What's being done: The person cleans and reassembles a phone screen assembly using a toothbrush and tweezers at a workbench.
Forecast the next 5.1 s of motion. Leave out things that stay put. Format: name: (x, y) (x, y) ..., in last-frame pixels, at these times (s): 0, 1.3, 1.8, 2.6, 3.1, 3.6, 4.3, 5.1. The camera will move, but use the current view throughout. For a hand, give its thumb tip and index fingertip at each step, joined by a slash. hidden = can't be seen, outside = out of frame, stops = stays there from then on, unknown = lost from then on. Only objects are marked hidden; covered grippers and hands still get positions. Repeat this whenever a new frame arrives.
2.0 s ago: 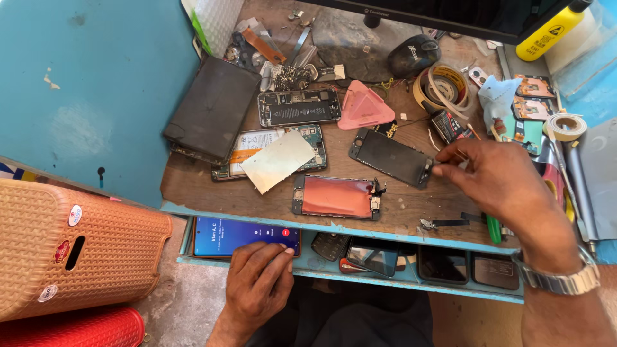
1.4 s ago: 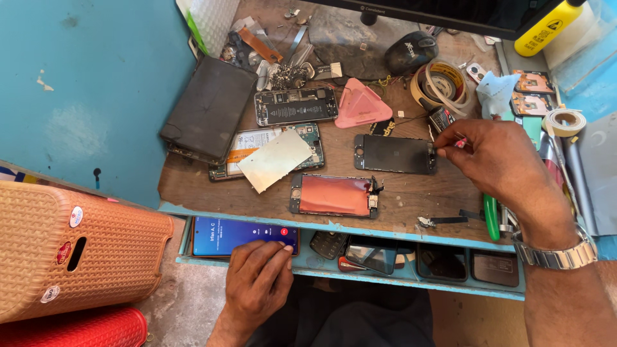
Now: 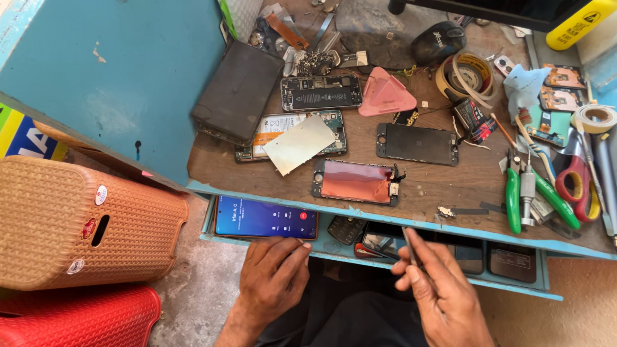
metal tweezers: (413, 251) (411, 231) stops
left hand: (303, 253)/(307, 243) (317, 241)/(301, 217) (316, 243)/(297, 218) (325, 252)/(309, 229) (277, 238)/(250, 224) (259, 247)/(239, 230) (271, 249)/(248, 227) (292, 246)/(272, 224)
right hand: (409, 272)/(409, 232) (402, 239)/(412, 212) stops

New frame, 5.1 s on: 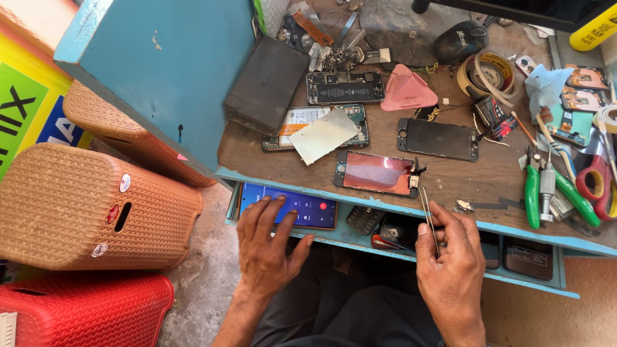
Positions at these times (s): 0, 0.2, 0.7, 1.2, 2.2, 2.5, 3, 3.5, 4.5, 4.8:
metal tweezers: (430, 223) (429, 223) (430, 223) (430, 223) (434, 223) (434, 221) (433, 214) (450, 200) (448, 194) (447, 191)
left hand: (312, 233)/(294, 211) (327, 231)/(308, 204) (350, 229)/(324, 193) (345, 236)/(319, 200) (374, 207)/(377, 185) (413, 194)/(416, 174) stops
right hand: (421, 226)/(430, 205) (421, 226)/(431, 206) (422, 227)/(429, 206) (421, 226)/(431, 206) (426, 226)/(436, 205) (426, 226)/(436, 204) (428, 228)/(438, 206) (459, 210)/(457, 196) (461, 204)/(451, 188) (460, 196)/(449, 186)

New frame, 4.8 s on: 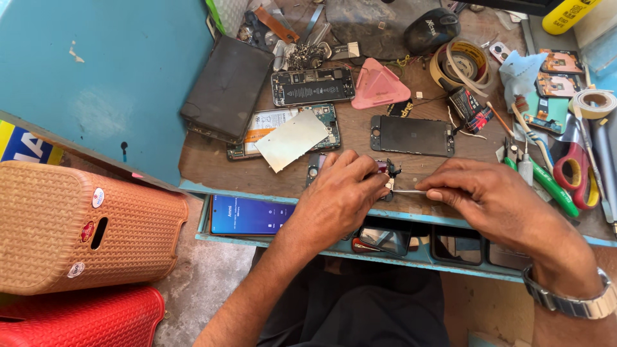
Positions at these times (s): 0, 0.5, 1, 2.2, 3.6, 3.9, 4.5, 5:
metal tweezers: (420, 192) (421, 191) (460, 217) (485, 242) (408, 265) (420, 263) stops
small square silver bracket: (390, 183) (390, 183) (388, 184) (407, 198) stops
left hand: (386, 194)/(386, 179) (384, 194)/(387, 177) (385, 195)/(384, 177) (391, 207)/(396, 183) (315, 251)/(290, 219) (280, 251)/(257, 231) (261, 250)/(233, 228) (267, 250)/(239, 227)
right hand: (434, 198)/(423, 186) (426, 201)/(417, 185) (477, 231)/(464, 209) (499, 253)/(491, 229) (413, 280)/(408, 268) (419, 275)/(411, 265) stops

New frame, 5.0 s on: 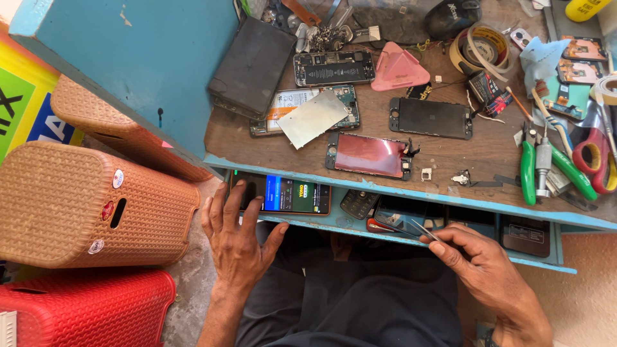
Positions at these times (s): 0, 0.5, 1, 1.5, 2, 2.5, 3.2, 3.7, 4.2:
left hand: (287, 222)/(259, 199) (301, 229)/(278, 206) (308, 231)/(283, 206) (310, 229)/(283, 206) (322, 229)/(298, 200) (328, 229)/(304, 196) (347, 217)/(312, 174) (343, 225)/(320, 200) (403, 172)/(404, 154)

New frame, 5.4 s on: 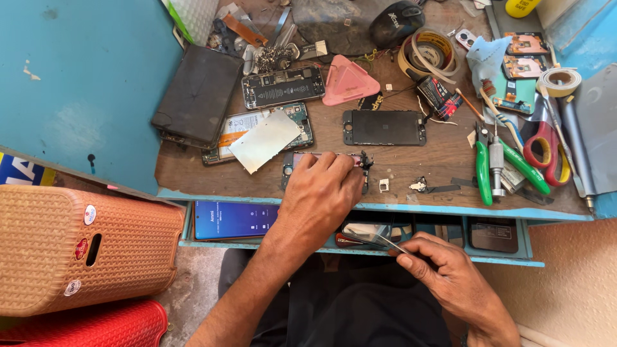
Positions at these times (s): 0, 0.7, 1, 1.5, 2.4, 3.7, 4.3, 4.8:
left hand: (357, 182)/(355, 173) (371, 210)/(371, 196) (376, 213)/(372, 197) (298, 237)/(273, 221) (284, 239)/(263, 231) (284, 241)/(274, 226) (303, 238)/(278, 214) (310, 241)/(293, 224)

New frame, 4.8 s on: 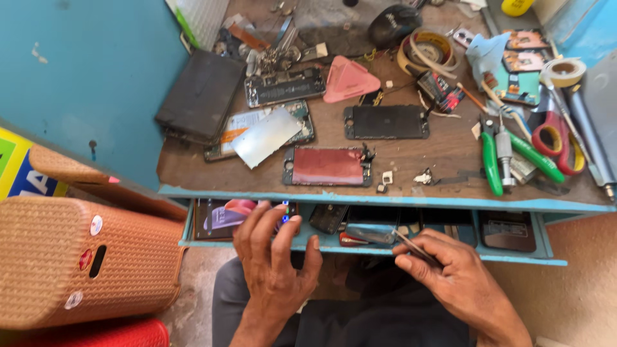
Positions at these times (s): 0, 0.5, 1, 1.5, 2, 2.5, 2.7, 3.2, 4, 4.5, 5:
metal tweezers: (416, 250) (465, 233) (484, 238) (477, 231) (470, 219) (387, 177) (382, 178) (378, 175) stops
left hand: (314, 235)/(296, 215) (351, 188)/(349, 157) (331, 187)/(325, 141) (330, 194)/(319, 145) (334, 176)/(332, 159) (351, 165)/(342, 158) (353, 165)/(341, 160) (356, 167)/(344, 157) (353, 164)/(343, 155) stops
right hand: (401, 261)/(399, 254) (473, 254)/(456, 242) (484, 251)/(472, 242) (473, 244)/(465, 227) (456, 222)/(462, 202) (395, 193)/(397, 172) (390, 194)/(390, 174) (388, 193)/(388, 173) (394, 200)/(383, 175) (388, 191)/(386, 172) (383, 195)/(386, 177)

